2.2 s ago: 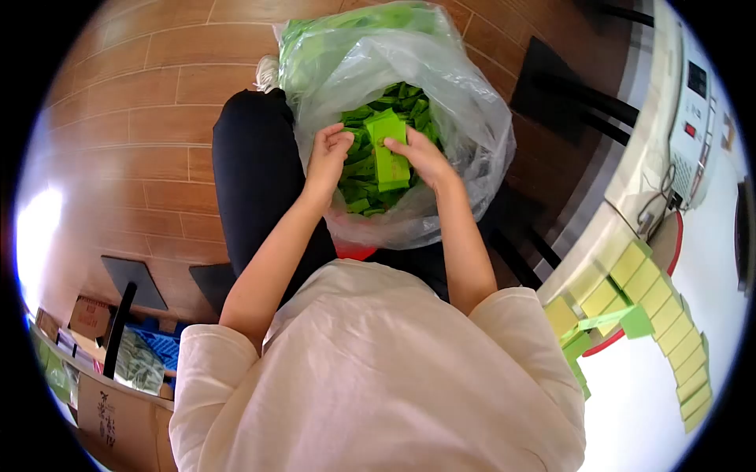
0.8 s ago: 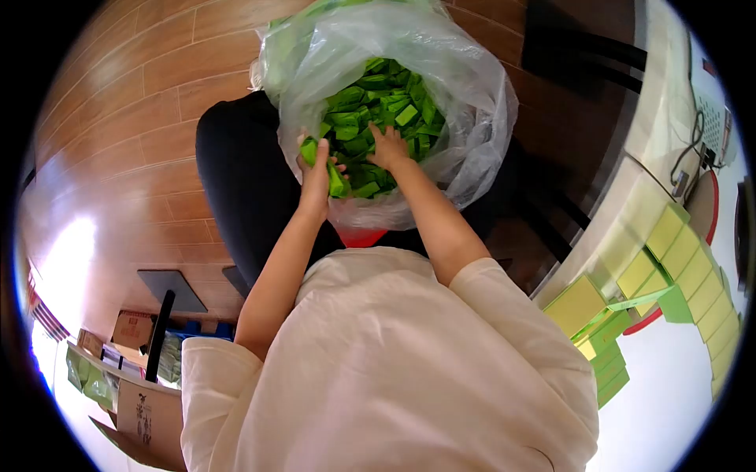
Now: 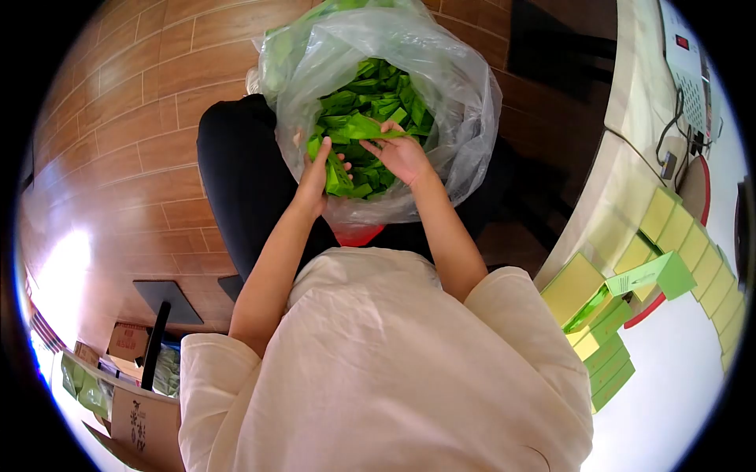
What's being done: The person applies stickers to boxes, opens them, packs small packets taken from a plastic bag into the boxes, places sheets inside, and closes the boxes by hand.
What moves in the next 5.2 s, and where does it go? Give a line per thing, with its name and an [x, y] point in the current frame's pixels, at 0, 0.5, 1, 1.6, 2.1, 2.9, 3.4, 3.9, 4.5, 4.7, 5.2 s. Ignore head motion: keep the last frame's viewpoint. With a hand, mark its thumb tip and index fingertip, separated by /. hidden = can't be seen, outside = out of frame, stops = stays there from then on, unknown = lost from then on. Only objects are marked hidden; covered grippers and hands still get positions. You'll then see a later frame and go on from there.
bunch of green tea packets: [334, 169] [327, 167] [348, 162] [402, 233] [562, 406] [604, 338] [595, 338] [591, 340] stops
left hand: [328, 138]/[335, 146] [320, 137]/[323, 142] [340, 133]/[332, 136] [420, 260]/[415, 203] [545, 397]/[596, 368] [611, 332]/[625, 304] [611, 325]/[616, 305] [611, 327]/[613, 310] [608, 327]/[608, 314] stops
right hand: [381, 134]/[386, 132] [365, 144]/[371, 142] [369, 151]/[367, 141] [428, 200]/[424, 190] [567, 410]/[597, 395] [628, 332]/[629, 310] [619, 330]/[612, 307] [620, 324]/[612, 310] [616, 320]/[606, 313] [616, 321]/[611, 312] [602, 330]/[601, 328]

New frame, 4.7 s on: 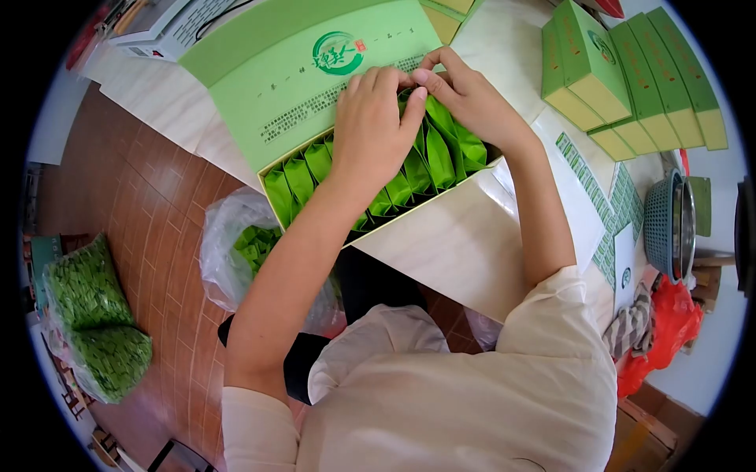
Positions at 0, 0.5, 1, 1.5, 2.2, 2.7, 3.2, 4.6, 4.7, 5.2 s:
bunch of green tea packets: [445, 142] [429, 150] [432, 156] [434, 134] stops
small bunch of green tea packets: hidden hidden hidden hidden hidden [275, 237] [235, 307] [555, 161] [535, 103] [449, 108]
left hand: [422, 94]/[403, 90] [419, 97]/[403, 93] [428, 109]/[419, 85] [314, 116]/[325, 102] [246, 347]/[231, 344] [232, 339]/[224, 334] [238, 309]/[245, 296] [479, 187]/[447, 82] [450, 134]/[440, 85] [455, 158]/[449, 116]
right hand: [416, 75]/[426, 78] [432, 106]/[444, 103] [438, 113]/[448, 114] [464, 90]/[476, 88] [275, 260]/[276, 245] [287, 235]/[299, 235] [261, 319]/[238, 315] [524, 105]/[576, 51] [512, 73]/[549, 23] [443, 93]/[434, 52]

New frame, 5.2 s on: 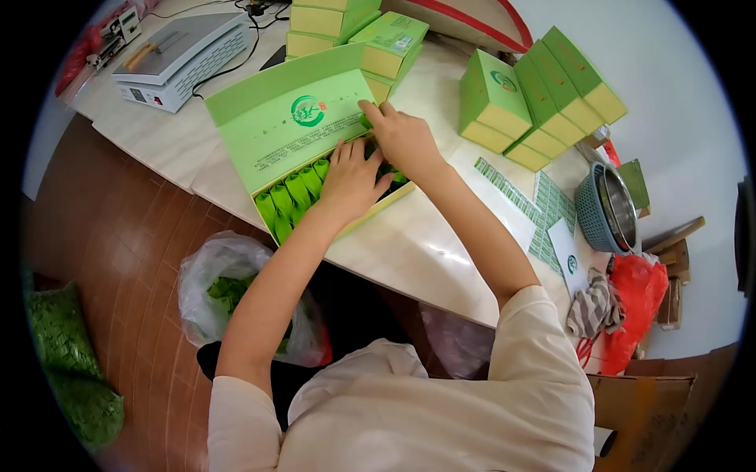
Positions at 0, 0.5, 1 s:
small bunch of green tea packets: [378, 135] [390, 160] [388, 159]
left hand: [390, 178]/[382, 150] [387, 174]/[372, 148] [359, 201]/[352, 158]
right hand: [377, 133]/[369, 106] [371, 139]/[377, 120] [384, 115]/[381, 109]

